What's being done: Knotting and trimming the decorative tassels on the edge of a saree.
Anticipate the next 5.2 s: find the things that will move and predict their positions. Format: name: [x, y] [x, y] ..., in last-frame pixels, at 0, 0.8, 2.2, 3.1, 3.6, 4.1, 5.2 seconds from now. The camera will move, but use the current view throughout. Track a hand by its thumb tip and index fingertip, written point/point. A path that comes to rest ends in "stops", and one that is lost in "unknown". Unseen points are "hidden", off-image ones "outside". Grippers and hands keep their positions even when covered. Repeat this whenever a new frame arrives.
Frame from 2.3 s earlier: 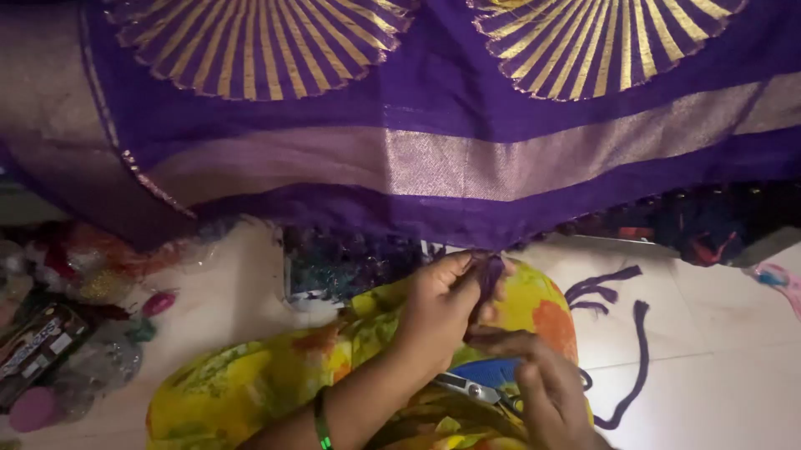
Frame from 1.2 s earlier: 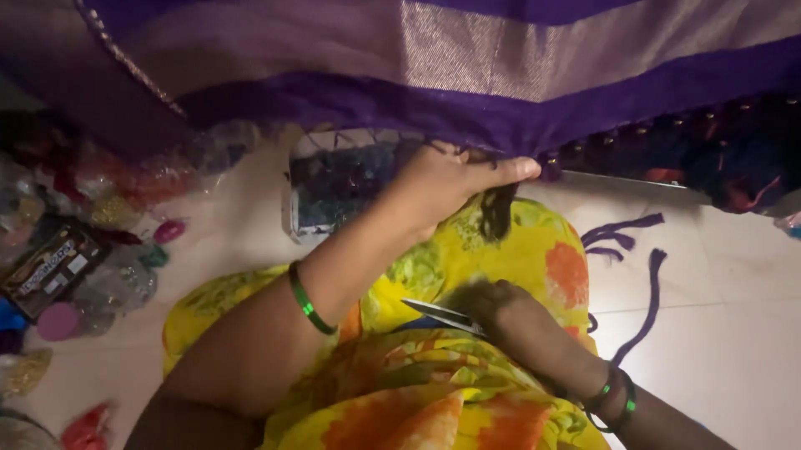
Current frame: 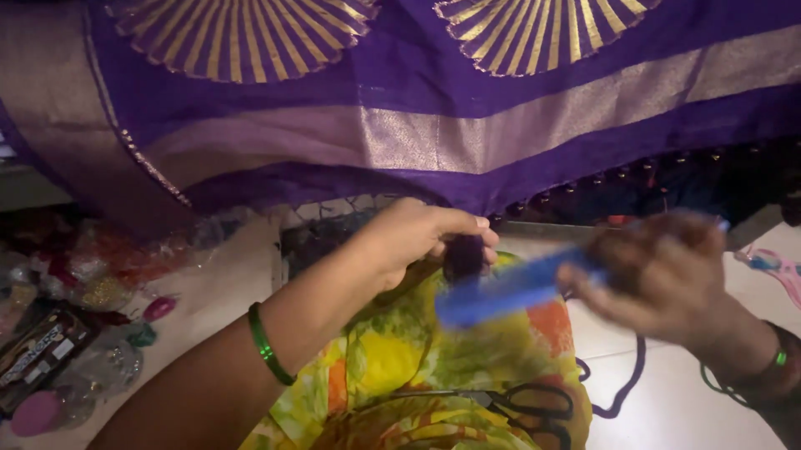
blue plastic comb: [569, 273] [569, 229] [448, 381] stops
purple tassel thread bundle: [464, 257] [458, 263] [473, 253] [494, 278] [501, 274] [475, 282] [495, 283]
left hand: [481, 223]/[491, 239] [469, 211]/[476, 224] [479, 239]/[479, 243] [483, 215]/[484, 218] [477, 224]/[478, 225] [477, 244]/[495, 242] [497, 263]/[508, 263]
right hand: [569, 278]/[547, 271] [575, 250]/[549, 230] [511, 258]/[514, 251] [517, 276]/[489, 292] [530, 283]/[504, 308] [469, 322]/[463, 338] [504, 274]/[491, 260]

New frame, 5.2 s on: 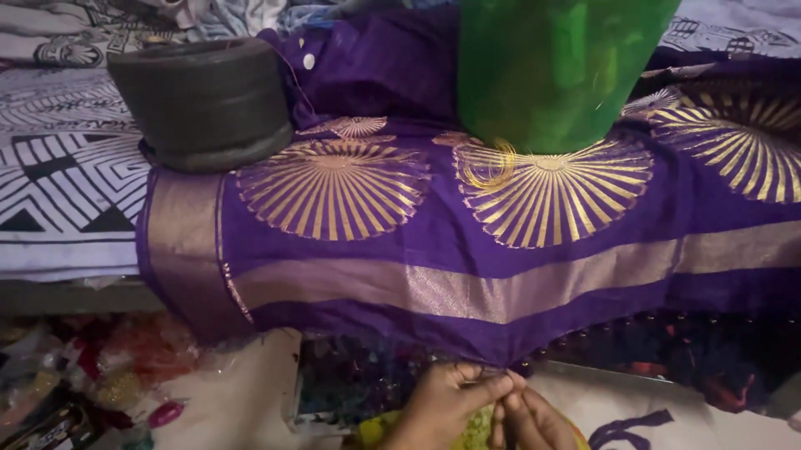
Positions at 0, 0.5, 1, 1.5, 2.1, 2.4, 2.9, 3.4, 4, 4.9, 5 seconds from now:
purple tassel thread bundle: [506, 406] [483, 400] [477, 398] [471, 396] [483, 411] [480, 373] [471, 407] [450, 372] [476, 408] [456, 388] [453, 387]
strand of gold thread: [503, 162] [516, 161] [512, 349] [504, 353] [500, 363] [516, 381] [517, 360] [467, 340] [483, 353] [475, 368] [479, 355]
left hand: [505, 383]/[516, 384] [501, 377]/[501, 373] [493, 358]/[499, 360] [473, 342]/[485, 347] [477, 355]/[487, 358] [483, 347]/[494, 352] [496, 371]/[496, 365] [473, 360]/[476, 355] [477, 365]/[480, 364] [471, 362]/[473, 359] [466, 360]/[470, 359]
right hand: [514, 399]/[500, 383] [537, 160]/[550, 153] [513, 386]/[515, 379] [731, 413]/[732, 419] [510, 442]/[485, 379] outside/[548, 418] [539, 367]/[526, 351] [467, 354]/[460, 343] [491, 377]/[483, 349] [477, 368]/[477, 344] [489, 371]/[483, 350]

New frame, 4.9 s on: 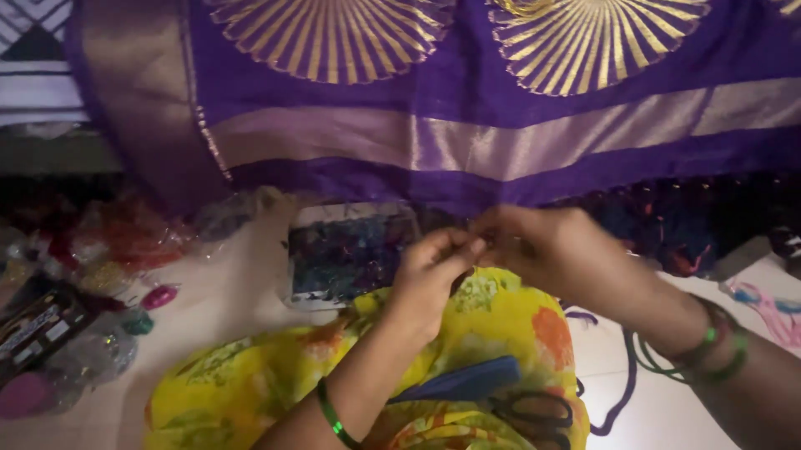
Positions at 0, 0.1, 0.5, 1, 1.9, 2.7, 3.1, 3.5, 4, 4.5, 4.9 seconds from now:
purple tassel thread bundle: [461, 275] [458, 274] [451, 255] [476, 279] [484, 258] [480, 260] [495, 278] [473, 254] [477, 256] [497, 259] [492, 259]
strand of gold thread: [477, 256] [483, 243] [482, 230] [499, 237] [494, 235] [505, 242] [495, 244] [507, 246] [513, 245] [510, 247] [512, 258]
left hand: [479, 249]/[481, 246] [475, 247]/[478, 246] [482, 246]/[477, 239] [495, 246]/[495, 242] [484, 238]/[475, 234] [511, 257]/[506, 252] [497, 252]/[492, 249] [504, 250]/[503, 247] [506, 258]/[502, 253] [501, 272]/[509, 267] [503, 265]/[500, 263]
right hand: [492, 255]/[493, 230] [503, 259]/[498, 237] [481, 235]/[476, 217] [512, 239]/[513, 232] [511, 240]/[504, 240] [527, 246]/[522, 233] [515, 255]/[502, 232] [522, 253]/[516, 236] [538, 243]/[531, 225] [539, 223]/[531, 214] [541, 272]/[531, 267]

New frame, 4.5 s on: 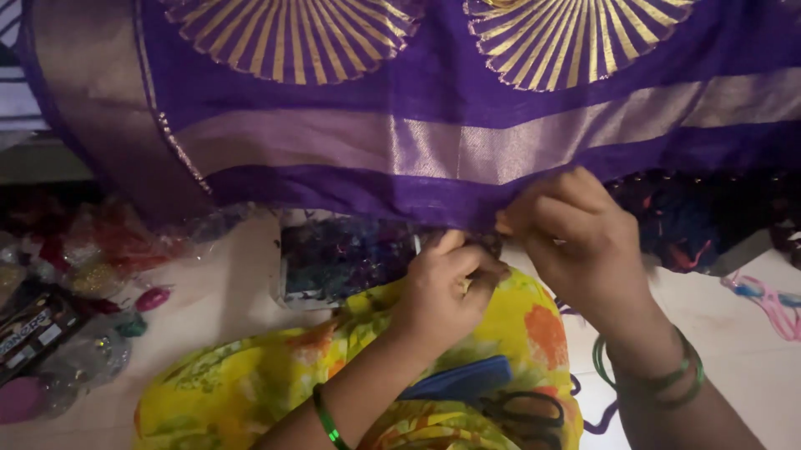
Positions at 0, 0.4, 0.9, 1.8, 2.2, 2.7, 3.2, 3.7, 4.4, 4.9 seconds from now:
purple tassel thread bundle: [486, 260] [481, 259] [485, 249] [476, 282] [461, 257] [478, 263] [496, 281] [472, 265] [465, 259] [477, 275]
strand of gold thread: [498, 247] [502, 259] [503, 259] [481, 244] [494, 245] [495, 245] [502, 251] [484, 247] [495, 244] [466, 227]
left hand: [490, 273]/[497, 268] [492, 266]/[489, 263] [489, 259]/[486, 256] [483, 249]/[479, 253] [488, 249]/[485, 248] [487, 269]/[489, 264] [497, 255]/[509, 224] [470, 239]/[462, 244] [494, 256]/[490, 253] [478, 265]/[475, 252]
right hand: [528, 224]/[519, 215] [531, 274]/[520, 268] [539, 284]/[529, 275] [502, 251]/[481, 236] [516, 248]/[507, 232] [510, 225]/[517, 220] [514, 262]/[511, 252] [527, 266]/[498, 254] [511, 248]/[512, 232] [502, 259]/[489, 241]

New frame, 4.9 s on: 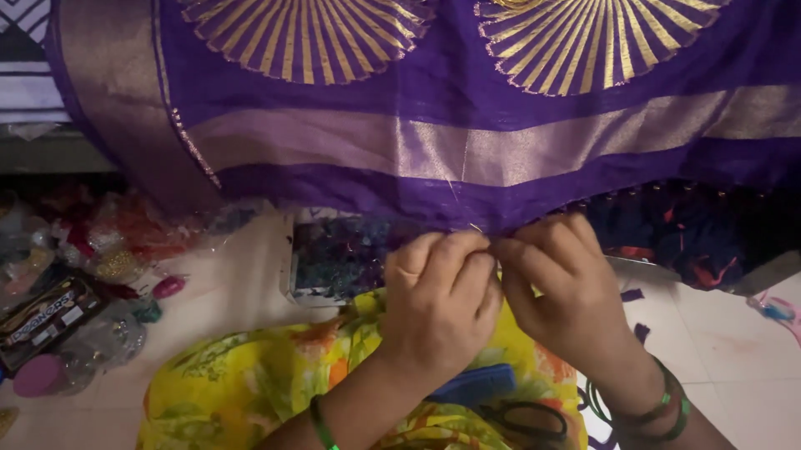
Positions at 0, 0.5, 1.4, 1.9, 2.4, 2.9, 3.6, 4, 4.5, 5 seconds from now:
black-handled scissors: [491, 414] [491, 414] [491, 414] [491, 414] [535, 376] [572, 344] [643, 318] [610, 284] [558, 266] [562, 284]
purple tassel thread bundle: [486, 278] [500, 298] [500, 298] [482, 276] [481, 240] [473, 243] [477, 227] [460, 277] [464, 276] [442, 268]
strand of gold thread: [477, 230] [524, 251] [502, 251] [486, 240] [478, 230] [472, 240] [476, 231] [478, 227] hidden hidden
left hand: [487, 268]/[485, 255] [506, 265]/[501, 259] [478, 256]/[470, 255] [483, 251]/[471, 247] [473, 237]/[467, 236] [454, 247]/[454, 248] [487, 220]/[496, 218] [474, 240]/[484, 239] [471, 248]/[483, 251] [444, 247]/[450, 249]
right hand: [512, 263]/[499, 244] [548, 256]/[548, 241] [517, 279]/[520, 274] [512, 433]/[498, 411] unknown

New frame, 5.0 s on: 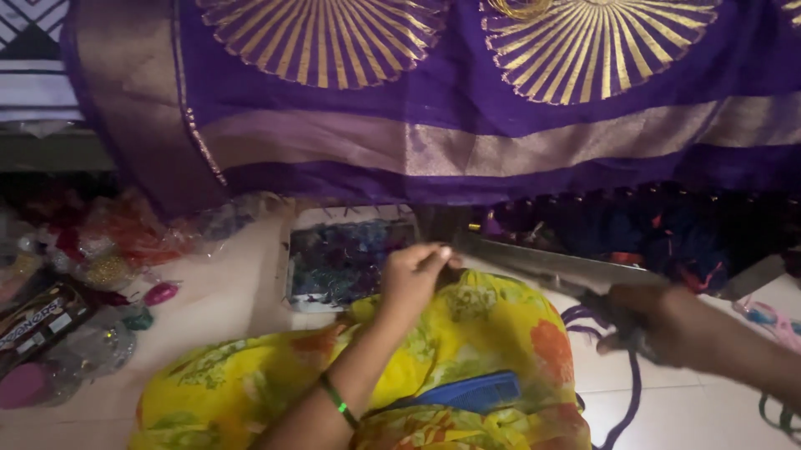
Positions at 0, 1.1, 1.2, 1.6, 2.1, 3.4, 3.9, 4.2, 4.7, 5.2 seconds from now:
black-handled scissors: [566, 286] [504, 369] stops
purple tassel thread bundle: [448, 273] [500, 250] [520, 252] [586, 300] [517, 287] [485, 275] [497, 270] [499, 269] [529, 282] [536, 277]
left hand: [448, 253]/[455, 254] [480, 238]/[475, 218] [497, 234]/[495, 217] [495, 217]/[502, 218] [475, 247]/[475, 239] [488, 280]/[489, 275] [492, 282]/[493, 288] [487, 282]/[484, 285] [512, 253]/[514, 261] [504, 252]/[516, 256]
right hand: [606, 350]/[614, 325] [520, 253]/[512, 238] [547, 254]/[542, 242] [592, 274]/[601, 262] [525, 276]/[525, 261] [504, 279]/[499, 258] [528, 263]/[533, 261] [566, 263]/[589, 258] [604, 281]/[630, 287] [646, 304]/[667, 292]

